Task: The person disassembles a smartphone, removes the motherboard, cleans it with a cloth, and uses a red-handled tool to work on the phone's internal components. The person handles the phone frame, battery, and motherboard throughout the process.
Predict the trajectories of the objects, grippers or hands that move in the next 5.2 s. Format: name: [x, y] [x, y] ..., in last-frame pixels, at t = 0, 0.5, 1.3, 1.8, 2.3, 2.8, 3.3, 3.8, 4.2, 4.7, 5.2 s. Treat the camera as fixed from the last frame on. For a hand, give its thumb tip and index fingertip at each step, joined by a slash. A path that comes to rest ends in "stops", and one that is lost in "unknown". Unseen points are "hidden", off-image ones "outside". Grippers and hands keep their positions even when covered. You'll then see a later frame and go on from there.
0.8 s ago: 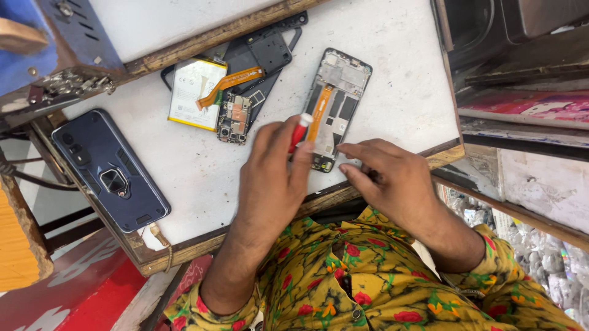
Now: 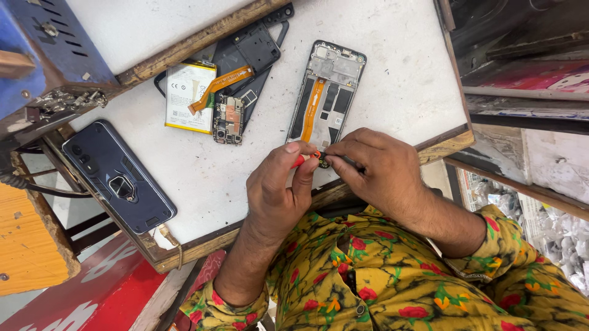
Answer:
red-handled screwdriver: [301, 160] [308, 159] [326, 167] [256, 163] [265, 154] [317, 138] [314, 139] [327, 142] [339, 145] [339, 145] hidden
left hand: [317, 158]/[294, 147] [321, 161]/[309, 155] [334, 182]/[337, 169] [303, 166]/[300, 139] [282, 167]/[265, 142] [330, 143]/[299, 113] [329, 144]/[303, 120] [341, 163]/[354, 153] [343, 150]/[339, 131] [340, 153]/[335, 137] [343, 156]/[347, 143]
right hand: [330, 161]/[332, 150] [333, 160]/[334, 149] [338, 159]/[337, 145] [332, 157]/[333, 150] [349, 148]/[348, 137] [345, 148]/[346, 138] [343, 148]/[344, 138] [348, 149]/[348, 136] [343, 149]/[345, 139] stops

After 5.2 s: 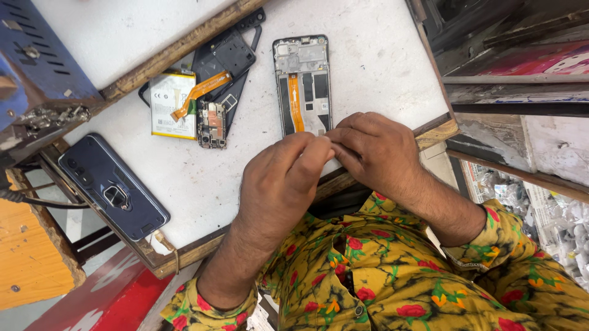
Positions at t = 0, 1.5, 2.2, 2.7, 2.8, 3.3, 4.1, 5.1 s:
red-handled screwdriver: hidden [314, 145] [321, 148] [327, 150] [328, 151] [280, 154] [196, 199] [196, 197]
left hand: [326, 153]/[324, 140] [327, 156]/[330, 143] [326, 151]/[343, 136] [336, 157]/[342, 133] [333, 154]/[340, 133] [304, 148]/[274, 135] [216, 192]/[167, 195] [213, 192]/[166, 190]
right hand: [333, 148]/[331, 137] [352, 151]/[351, 146] outside [342, 148]/[338, 130] [339, 150]/[332, 131] [325, 147]/[324, 133] [344, 148]/[335, 138] [260, 156]/[254, 143]

